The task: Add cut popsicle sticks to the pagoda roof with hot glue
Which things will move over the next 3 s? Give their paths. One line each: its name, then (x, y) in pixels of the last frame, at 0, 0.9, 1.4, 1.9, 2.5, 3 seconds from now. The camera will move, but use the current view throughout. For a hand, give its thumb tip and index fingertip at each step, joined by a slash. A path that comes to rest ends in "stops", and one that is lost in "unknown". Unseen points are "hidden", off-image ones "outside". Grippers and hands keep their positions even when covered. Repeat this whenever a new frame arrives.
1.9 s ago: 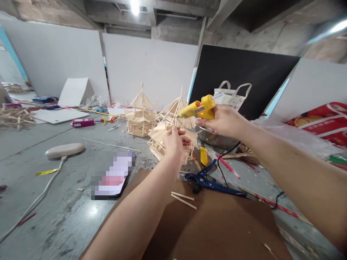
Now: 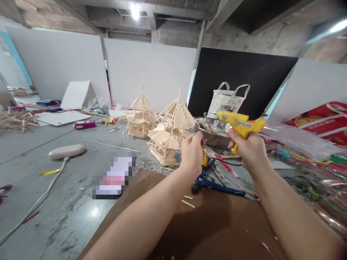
yellow hot glue gun: (240, 125) (235, 157) (242, 157) (236, 161) (237, 162) (239, 164)
thin wooden stick: (188, 197) (188, 197) (188, 197) (190, 197) (190, 197) (189, 165)
left hand: (202, 136)/(203, 145) (181, 171)/(183, 175) (178, 174)/(177, 175) (184, 205)/(183, 202) (181, 197)/(179, 202) (189, 169)/(187, 172)
right hand: (228, 130)/(229, 134) (229, 158)/(231, 160) (238, 155)/(238, 157) (238, 160)/(239, 165) (215, 152)/(216, 157) (190, 163)/(190, 164)

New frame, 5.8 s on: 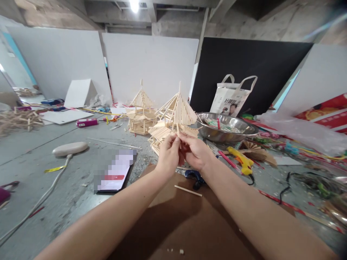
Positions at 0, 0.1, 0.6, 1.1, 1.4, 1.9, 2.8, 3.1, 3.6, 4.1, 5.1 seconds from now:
blue cutting pliers: (194, 177) (194, 177) (194, 177) (194, 177) (210, 176) (212, 171) (219, 160) (223, 154) (200, 165) (199, 168) (199, 169)
thin wooden stick: (178, 133) (182, 136) (196, 152) (194, 161) (190, 160) (187, 156) (191, 164) (191, 162) (190, 159) (193, 162) (193, 162)
left hand: (181, 137)/(182, 142) (185, 140)/(186, 148) (195, 154)/(196, 164) (194, 163)/(190, 172) (190, 163)/(187, 171) (185, 160)/(184, 168) (192, 168)/(189, 174) (191, 166)/(191, 171) (188, 163)/(186, 171) (191, 164)/(186, 175) (191, 168)/(187, 175)
right hand: (178, 136)/(180, 139) (182, 139)/(184, 142) (195, 155)/(196, 159) (195, 163)/(193, 163) (212, 168)/(216, 171) (225, 175)/(225, 175) unknown

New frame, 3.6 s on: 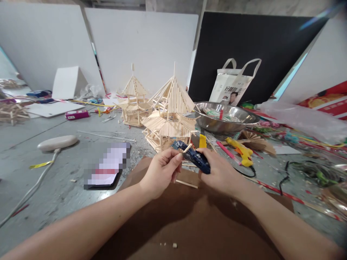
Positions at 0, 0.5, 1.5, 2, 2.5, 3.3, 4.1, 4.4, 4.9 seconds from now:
thin wooden stick: (185, 151) (188, 154) (189, 154) (187, 153) (189, 155) (189, 157) (189, 156) (188, 156) (191, 159)
left hand: (182, 155)/(181, 164) (186, 157)/(180, 168) (186, 160)/(182, 168) (183, 159)/(180, 170) (182, 160)/(179, 171) (181, 162)/(180, 175) (182, 163)/(178, 173) (182, 162)/(181, 170) (189, 164)/(186, 174)
right hand: (203, 170)/(194, 155) (201, 174)/(193, 161) (201, 175)/(197, 168) (198, 175)/(194, 166) (198, 175)/(190, 160) (201, 175)/(190, 160) (199, 175)/(197, 169) (198, 174)/(197, 169) (203, 175)/(188, 158)

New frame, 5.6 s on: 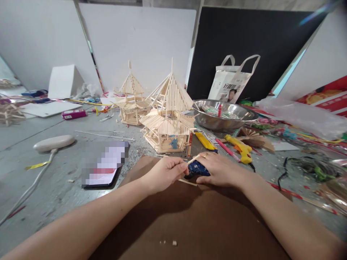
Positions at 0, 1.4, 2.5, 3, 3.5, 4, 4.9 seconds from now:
thin wooden stick: (190, 161) (185, 164) (186, 164) (180, 159) (172, 135) (165, 110) (167, 108)
short wooden stick offcut: hidden hidden hidden (191, 160) (175, 178) stops
left hand: (189, 164)/(187, 175) (184, 167)/(177, 175) (184, 169)/(177, 177) (180, 165)/(179, 158) (176, 135)/(176, 141) (167, 109)/(172, 111) (166, 107)/(168, 107)
right hand: (198, 179)/(193, 162) (191, 168)/(193, 171) (190, 163)/(193, 170) (192, 161)/(185, 147) (193, 159)/(189, 145) (188, 170)/(181, 171) (186, 175)/(180, 179)

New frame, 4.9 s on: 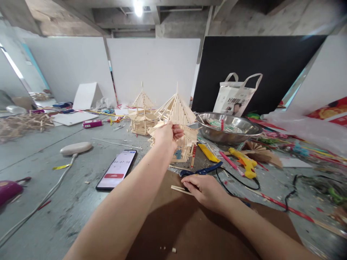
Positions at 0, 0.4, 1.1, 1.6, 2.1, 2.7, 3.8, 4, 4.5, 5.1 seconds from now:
yellow hot glue gun: (245, 162) (245, 162) (245, 162) (245, 162) (245, 162) (245, 162) (252, 154) (256, 149) (229, 121) (192, 112)
left hand: (171, 122)/(173, 123) (171, 122)/(173, 123) (173, 125)/(172, 122) (170, 122)/(172, 123) (171, 122)/(172, 123) (170, 123)/(171, 124) (170, 123)/(171, 124) (170, 123)/(171, 125) (169, 124)/(171, 126) (166, 127)/(169, 127)
right hand: (187, 183)/(181, 187) (197, 156)/(188, 151) (179, 124)/(170, 116) (179, 123)/(169, 116) (178, 124)/(169, 117) (207, 118)/(195, 103) (253, 159)/(256, 161) (254, 156)/(258, 158) (221, 135)/(221, 130) (189, 123)/(191, 123)

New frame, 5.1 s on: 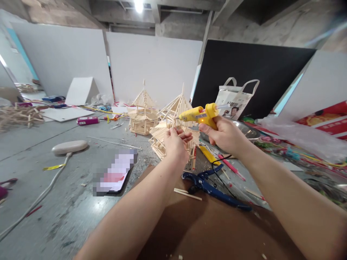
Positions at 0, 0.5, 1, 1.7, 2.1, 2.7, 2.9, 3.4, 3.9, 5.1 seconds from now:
right hand: (200, 126)/(201, 125) (199, 124)/(199, 119) (197, 124)/(198, 117) (198, 123)/(199, 116) stops

